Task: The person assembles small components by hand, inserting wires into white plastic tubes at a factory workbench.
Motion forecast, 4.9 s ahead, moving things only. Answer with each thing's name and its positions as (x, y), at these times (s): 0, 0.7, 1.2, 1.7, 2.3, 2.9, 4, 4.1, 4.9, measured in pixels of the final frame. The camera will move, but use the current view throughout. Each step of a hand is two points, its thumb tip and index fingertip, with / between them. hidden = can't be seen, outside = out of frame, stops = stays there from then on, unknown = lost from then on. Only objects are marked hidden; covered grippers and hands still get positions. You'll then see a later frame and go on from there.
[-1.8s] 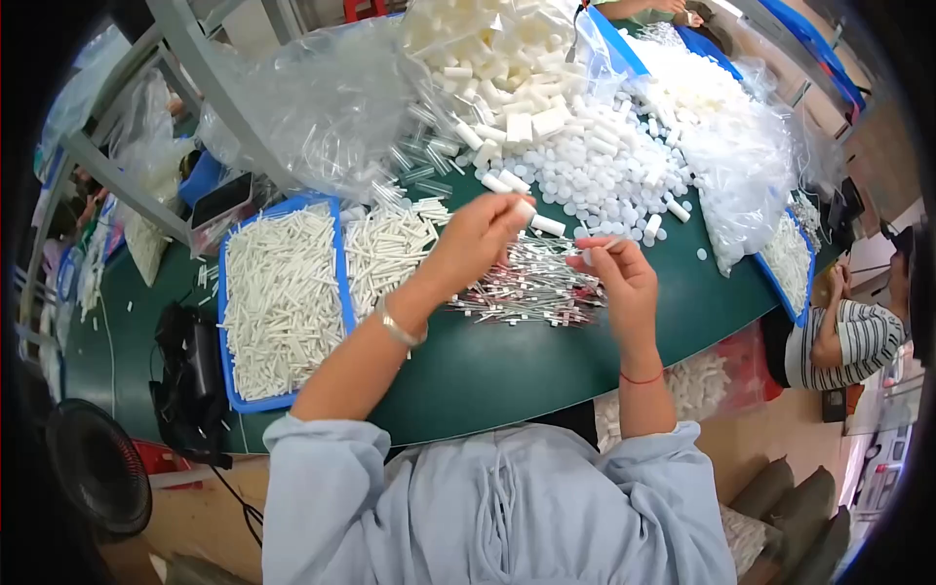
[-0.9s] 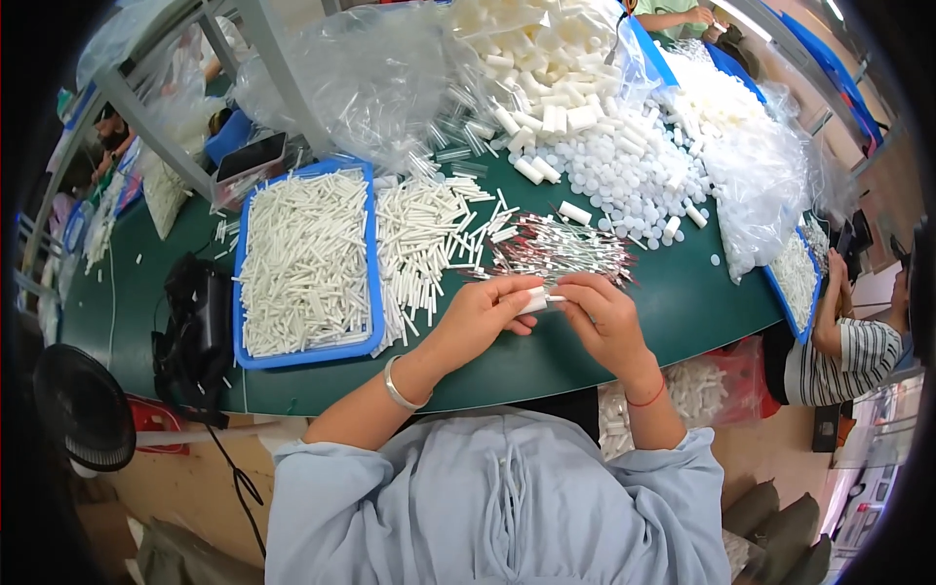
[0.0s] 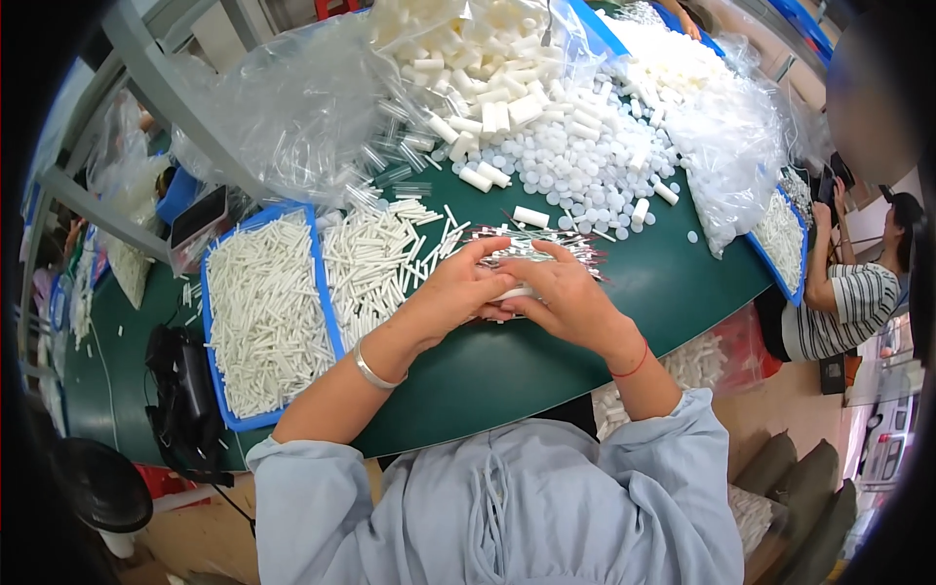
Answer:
white foam cylinder: (513, 292) (562, 255) (544, 307) (498, 348) (513, 341) (510, 348) (503, 344) (503, 345) (642, 435)
left hand: (513, 275)/(508, 249) (464, 200)/(469, 183) (521, 302)/(523, 288) (525, 352)/(511, 343) (510, 316)/(512, 340) (504, 325)/(500, 362) (490, 291)/(520, 327) (490, 290)/(522, 326) (542, 367)/(542, 354)
right hand: (510, 302)/(509, 272) (560, 268)/(560, 246) (554, 321)/(552, 296) (512, 364)/(503, 328) (516, 349)/(510, 327) (508, 362)/(484, 336) (505, 377)/(528, 316) (506, 377)/(527, 318) (628, 433)/(646, 410)

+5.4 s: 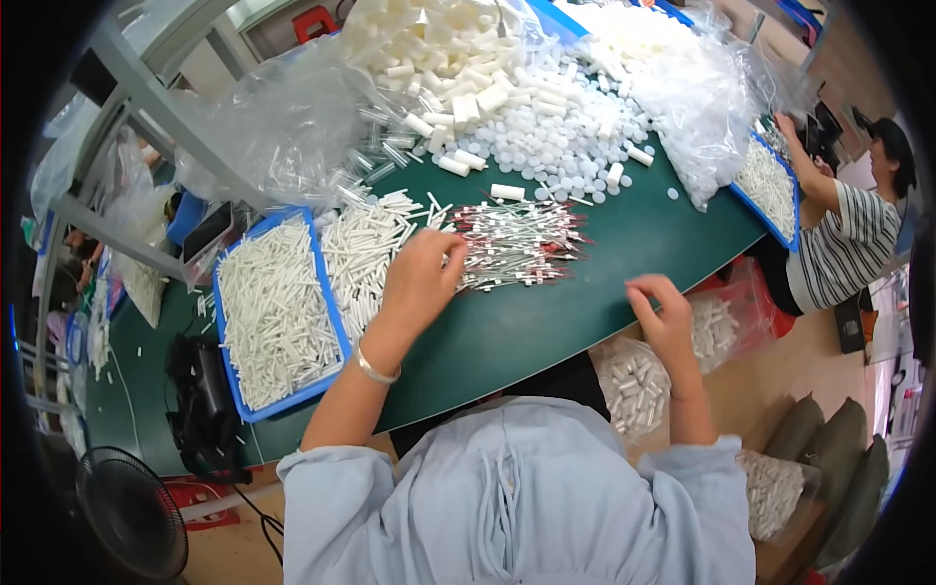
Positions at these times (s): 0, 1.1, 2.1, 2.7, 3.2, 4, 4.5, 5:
thin red-tipped wire: hidden (519, 188) (490, 246) (503, 254) (574, 229) (568, 237) (559, 254) (557, 255)
round translucent cap: hidden hidden hidden hidden (496, 147) (528, 220) (522, 243) (516, 252)
left hand: (461, 250)/(456, 243) (473, 219)/(483, 208) (479, 255)/(484, 252) (498, 261)/(496, 261) (505, 155)/(500, 146) (521, 222)/(532, 211) (511, 246)/(523, 230) (507, 256)/(518, 240)
right hand: (630, 296)/(633, 288) (533, 175)/(516, 173) (502, 246)/(491, 240) (512, 250)/(508, 252) (582, 212)/(576, 213) (573, 240)/(572, 230) (568, 261)/(569, 253) (564, 262)/(566, 253)

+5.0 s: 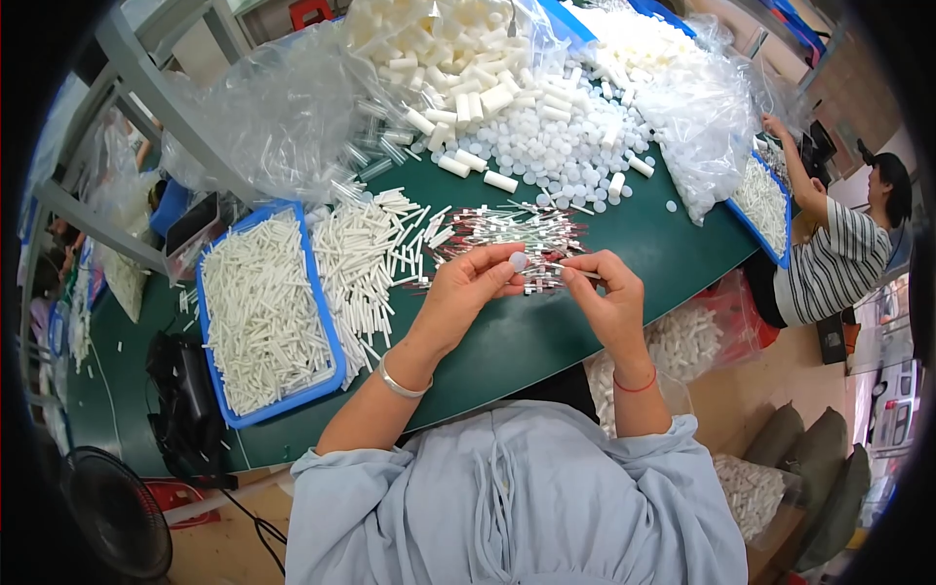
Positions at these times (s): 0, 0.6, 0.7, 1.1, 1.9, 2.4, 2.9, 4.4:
white foam cylinder: (500, 181) (500, 181) (500, 181) (500, 181) (507, 190) (500, 225) (492, 285) (533, 246)
thin red-tipped wire: (559, 266) (556, 272) (555, 273) (531, 285) (574, 245) (599, 221) (522, 277) hidden
round translucent cap: (518, 262) (518, 266) (519, 267) (522, 284) (565, 250) (592, 229) (515, 269) hidden
left hand: (510, 266)/(519, 248) (511, 271)/(519, 253) (513, 274)/(520, 257) (516, 283)/(521, 279) (504, 195)/(513, 175) (504, 230)/(502, 225) (495, 275)/(506, 269) (402, 158)/(406, 144)
right hand: (566, 273)/(568, 265) (563, 280)/(565, 271) (562, 280)/(564, 271) (542, 290)/(541, 280) (574, 238)/(575, 241) (583, 235)/(577, 236) (532, 286)/(532, 274) (538, 258)/(539, 235)

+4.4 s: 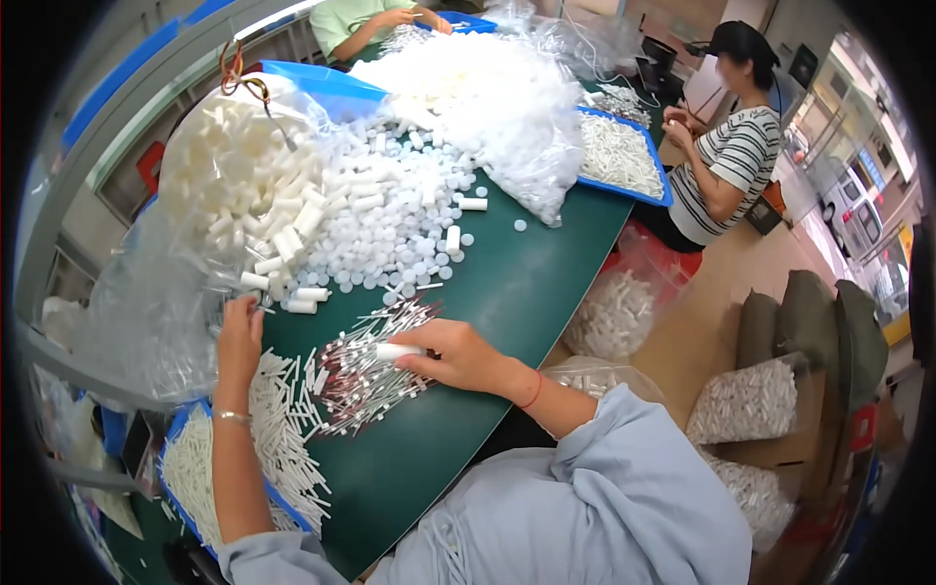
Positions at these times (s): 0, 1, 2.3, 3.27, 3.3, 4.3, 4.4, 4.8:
white foam cylinder: (398, 351) (407, 434) (395, 442) (373, 438) (375, 438) (398, 442) (407, 443) (583, 406)
left hand: (261, 315)/(257, 300) (417, 424)/(409, 426) (375, 422)/(397, 450) (346, 411)/(385, 427) (339, 411)/(381, 425) (370, 417)/(405, 426) (377, 419)/(415, 428) (426, 419)/(425, 407)
right hand: (406, 362)/(397, 340) (420, 436)/(409, 418) (387, 449)/(363, 433) (388, 443)/(364, 411) (387, 450)/(364, 410) (402, 455)/(381, 410) (412, 459)/(392, 410) (594, 417)/(592, 384)

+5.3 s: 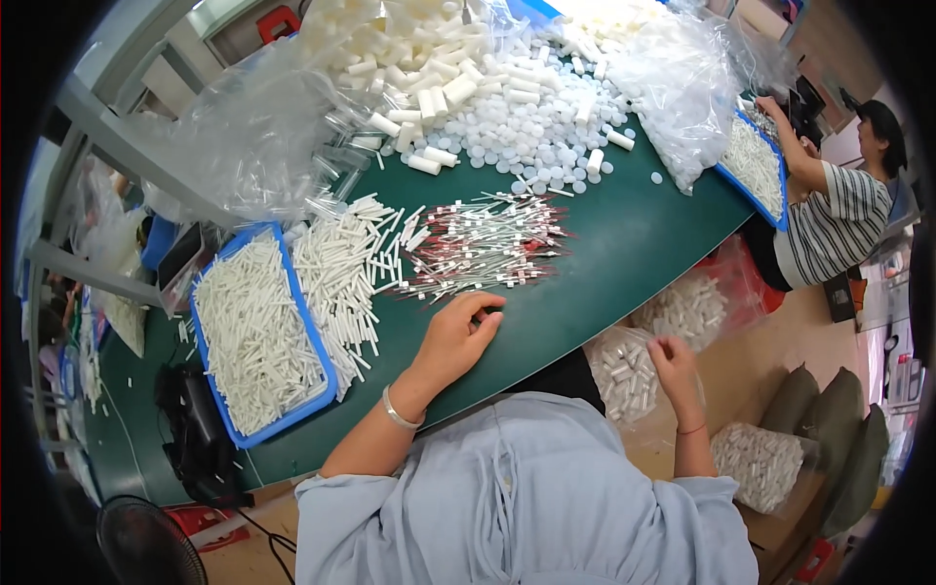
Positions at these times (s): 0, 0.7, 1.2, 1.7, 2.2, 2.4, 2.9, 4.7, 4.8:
thin red-tipped wire: hidden (475, 205) (507, 170) (491, 197) (490, 251) (489, 258) (481, 283) (576, 246) (580, 244)
thin white sleeve: hidden hidden hidden hidden (469, 255) (468, 259) (471, 286) (586, 244) (589, 244)
left hand: (499, 318)/(503, 302) (422, 173)/(420, 171) (423, 206)/(410, 204) (417, 200)/(417, 190) (470, 259)/(477, 252) (470, 265)/(477, 258) (475, 293)/(470, 288) (472, 164)/(468, 156) (474, 162)/(471, 154)
right hand: (648, 349)/(653, 346) (496, 207)/(497, 207) (509, 179)/(510, 173) (508, 221)/(508, 213) (512, 262)/(509, 252) (514, 270)/(511, 263) (493, 302)/(498, 282) (565, 251)/(568, 244) (569, 251)/(571, 243)

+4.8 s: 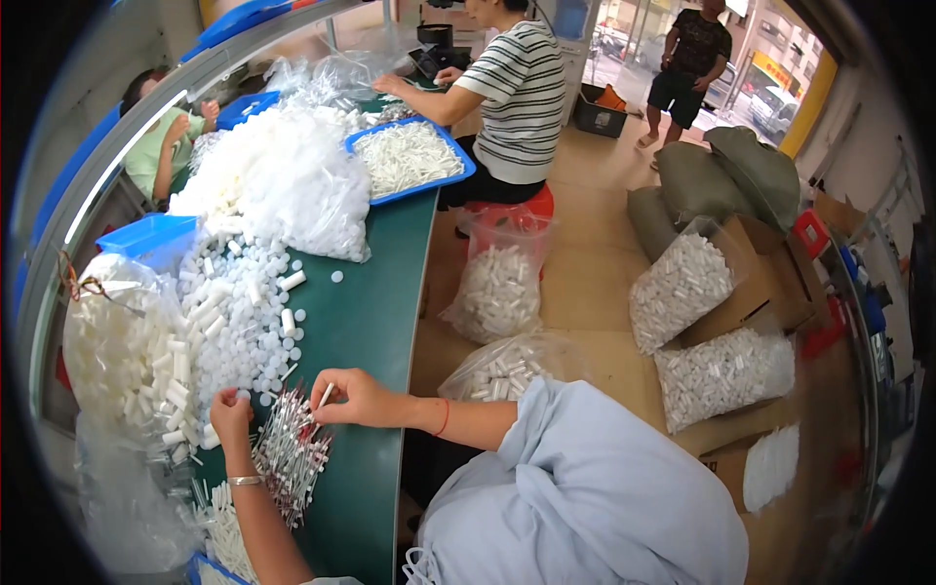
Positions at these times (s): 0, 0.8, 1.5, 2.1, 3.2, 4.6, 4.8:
white foam cylinder: (216, 421) (216, 421) (216, 421) (216, 421) (218, 418) (305, 503) (309, 497)
thin red-tipped wire: (322, 401) (315, 439) (321, 450) (321, 460) (268, 367) hidden hidden
thin white sleeve: (326, 393) (324, 422) (330, 434) (325, 445) (275, 357) hidden hidden
round translucent cap: (241, 393) (306, 463) (311, 468) (318, 468) (260, 378) hidden hidden
left hand: (243, 395)/(237, 390) (303, 471)/(298, 449) (312, 478)/(304, 459) (321, 477)/(311, 464) (225, 419)/(209, 401) (296, 506)/(302, 492) (308, 496)/(306, 483)
right hand: (319, 414)/(317, 406) (319, 443)/(309, 434) (328, 452)/(317, 445) (322, 463)/(316, 459) (263, 374)/(264, 374) (311, 489)/(296, 486) (321, 474)/(306, 476)

